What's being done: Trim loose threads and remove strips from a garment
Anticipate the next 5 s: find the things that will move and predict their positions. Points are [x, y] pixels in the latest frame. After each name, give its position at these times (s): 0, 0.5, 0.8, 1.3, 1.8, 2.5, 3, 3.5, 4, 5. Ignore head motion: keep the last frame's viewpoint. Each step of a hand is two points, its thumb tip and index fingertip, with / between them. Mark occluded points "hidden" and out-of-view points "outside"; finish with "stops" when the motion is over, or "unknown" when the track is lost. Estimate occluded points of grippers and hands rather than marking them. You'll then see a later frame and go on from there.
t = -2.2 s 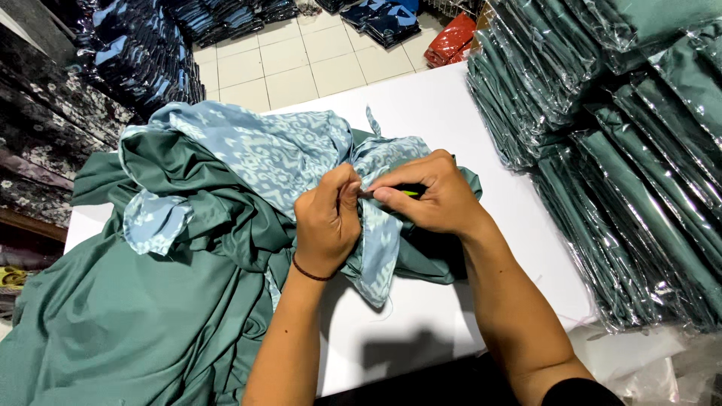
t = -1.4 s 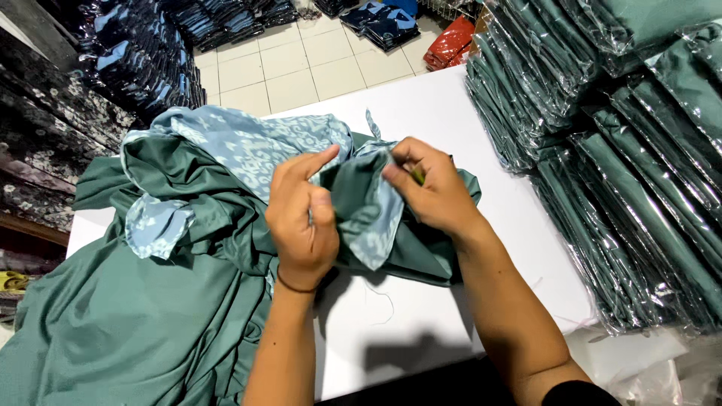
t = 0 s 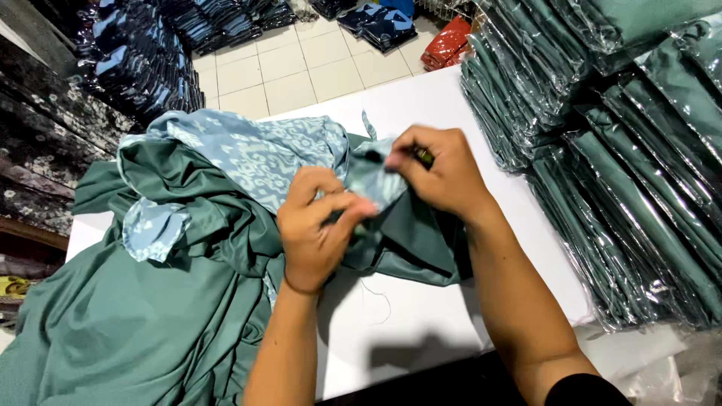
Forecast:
green-handled thread snips: [422, 155] [409, 130] [451, 63] [422, 108] [365, 208] [405, 189] [443, 161] [437, 192] [438, 193] [416, 174]
left hand: [372, 202]/[365, 206] [421, 228]/[385, 226] [431, 277]/[439, 282] [347, 222]/[329, 221] [303, 198]/[319, 232] [377, 224]/[377, 215] [356, 267]/[392, 247] [399, 227]/[394, 224] [409, 290]/[406, 302] [402, 216]/[367, 197]
right hand: [385, 158]/[389, 157] [385, 120]/[382, 143] [432, 49]/[423, 63] [389, 97]/[391, 114] [348, 233]/[347, 223] [376, 216]/[396, 215] [406, 186]/[432, 186] [406, 231]/[414, 219] [412, 223]/[413, 220] [395, 185]/[384, 179]

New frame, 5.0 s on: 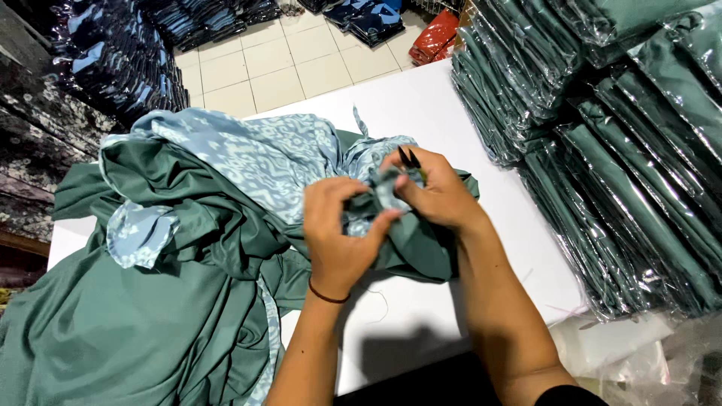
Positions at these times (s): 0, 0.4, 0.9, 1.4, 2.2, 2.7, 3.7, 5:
green-handled thread snips: [413, 167] [398, 194] [406, 198] [412, 207] [389, 199] [404, 185] [400, 232] hidden
left hand: [401, 209]/[364, 191] [296, 184]/[336, 179] [333, 195]/[313, 189] [353, 212]/[345, 212] [359, 205]/[339, 174] [359, 213]/[336, 191] [337, 209]/[338, 211] [337, 199]/[341, 195]
right hand: [392, 178]/[380, 172] [354, 211]/[363, 200] [367, 230]/[381, 199] [372, 236]/[369, 181] [367, 196]/[354, 196] [372, 198]/[372, 200] [384, 238]/[372, 215] [359, 198]/[349, 220]

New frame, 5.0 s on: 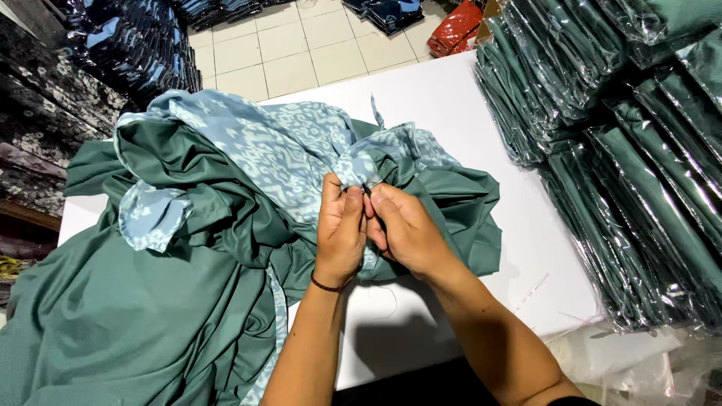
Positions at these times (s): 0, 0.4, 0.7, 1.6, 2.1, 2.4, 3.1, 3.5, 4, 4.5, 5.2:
green and blue patterned garment: [259, 206] [260, 205] [262, 205] [260, 205] [261, 205] [257, 198] [253, 195] [258, 198] [254, 200] [253, 199] [247, 193]
green-handled thread snips: hidden hidden hidden [453, 192] [394, 139] [379, 104] [364, 133] [371, 146] [387, 148] [391, 147] [395, 147]
left hand: [352, 193]/[357, 188] [353, 191]/[358, 187] [352, 191]/[357, 185] [316, 176]/[307, 171] [335, 131]/[345, 128] [319, 111]/[319, 96] [324, 132]/[319, 122] [325, 131]/[328, 124] [344, 139]/[338, 126] [345, 141]/[343, 129] [338, 136]/[346, 137]
right hand: [375, 194]/[364, 215] [376, 194]/[369, 215] [374, 193]/[370, 217] [409, 205]/[409, 193] [351, 136]/[346, 120] [342, 97]/[338, 82] [333, 119]/[335, 123] [340, 131]/[339, 137] [356, 130]/[358, 131] [362, 131]/[359, 137] [355, 142]/[357, 133]

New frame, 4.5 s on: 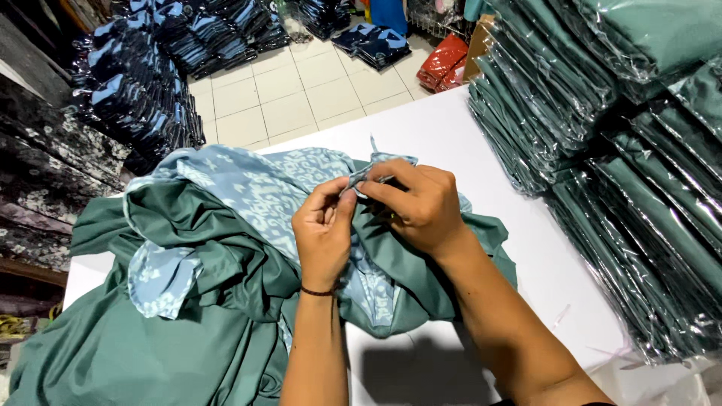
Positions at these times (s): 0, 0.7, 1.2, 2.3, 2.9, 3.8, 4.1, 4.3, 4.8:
green and blue patterned garment: [264, 259] [259, 256] [255, 256] [252, 248] [258, 249] [256, 245] [255, 246] [255, 246] [261, 245]
green-handled thread snips: [398, 198] [402, 197] [400, 204] [440, 176] [430, 182] [382, 234] [438, 180] [445, 194] [394, 215]
left hand: [350, 191]/[348, 179] [346, 193]/[353, 192] [356, 189]/[361, 193] [367, 263]/[349, 269] [355, 267]/[356, 270] [340, 239]/[343, 245] [389, 262]/[362, 268] [391, 274]/[377, 267] [353, 262]/[360, 238]
right hand: [369, 186]/[366, 191] [362, 195]/[364, 187] [367, 188]/[374, 190] [406, 163]/[411, 165] [433, 184]/[413, 158] [373, 278]/[353, 238] [418, 206]/[415, 178] [433, 217]/[428, 198] [374, 232]/[362, 222]

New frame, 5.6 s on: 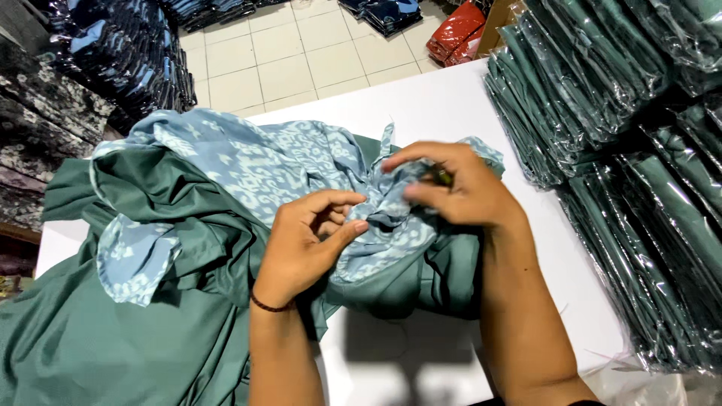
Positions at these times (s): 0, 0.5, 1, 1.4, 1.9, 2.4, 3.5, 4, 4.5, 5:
green-handled thread snips: [441, 176] [426, 177] [418, 191] [424, 178] [439, 168] [397, 178] [412, 192] [402, 199] stops
left hand: [363, 225]/[361, 198] [342, 205]/[342, 206] [364, 208]/[369, 215] [352, 316]/[338, 332] [374, 230]/[364, 226] [350, 182]/[353, 182] [349, 175]/[354, 185] [357, 179]/[361, 188] [360, 181]/[363, 189] [332, 172]/[340, 183]
right hand: [396, 198]/[382, 170] [388, 212]/[394, 187] [382, 218]/[384, 198] [391, 187]/[391, 181] [399, 174]/[392, 149] [362, 183]/[365, 178] [382, 195]/[376, 185] [380, 206]/[378, 206] [380, 204]/[380, 205] [378, 211]/[379, 204]

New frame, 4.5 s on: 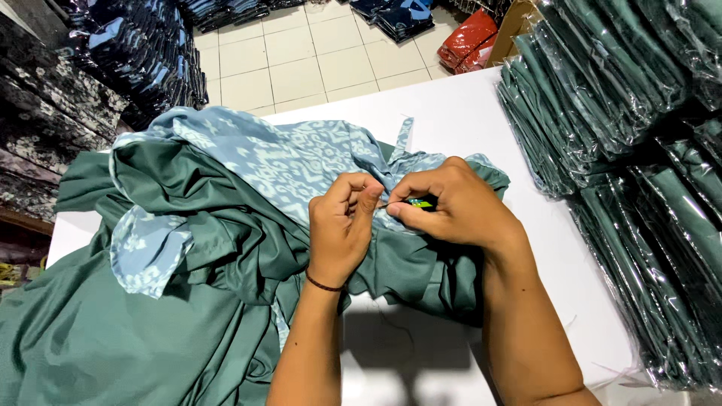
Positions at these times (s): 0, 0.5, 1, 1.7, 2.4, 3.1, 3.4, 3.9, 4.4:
green-handled thread snips: [414, 204] [416, 204] [419, 202] [426, 205] [432, 180] [434, 197] [420, 210] [424, 177] [419, 193]
left hand: [375, 185]/[377, 193] [347, 174]/[355, 185] [392, 286]/[365, 292] [381, 229]/[384, 222] [381, 207]/[392, 198] [366, 189]/[370, 197] [367, 221]/[363, 216] [365, 182]/[371, 192] [370, 180]/[374, 184]
right hand: [394, 208]/[394, 210] [392, 215]/[392, 208] [387, 220]/[395, 212] [395, 215]/[404, 211] [399, 190]/[405, 186] [392, 230]/[393, 187] [388, 232]/[397, 217] [399, 198]/[404, 147] [396, 196]/[395, 189]

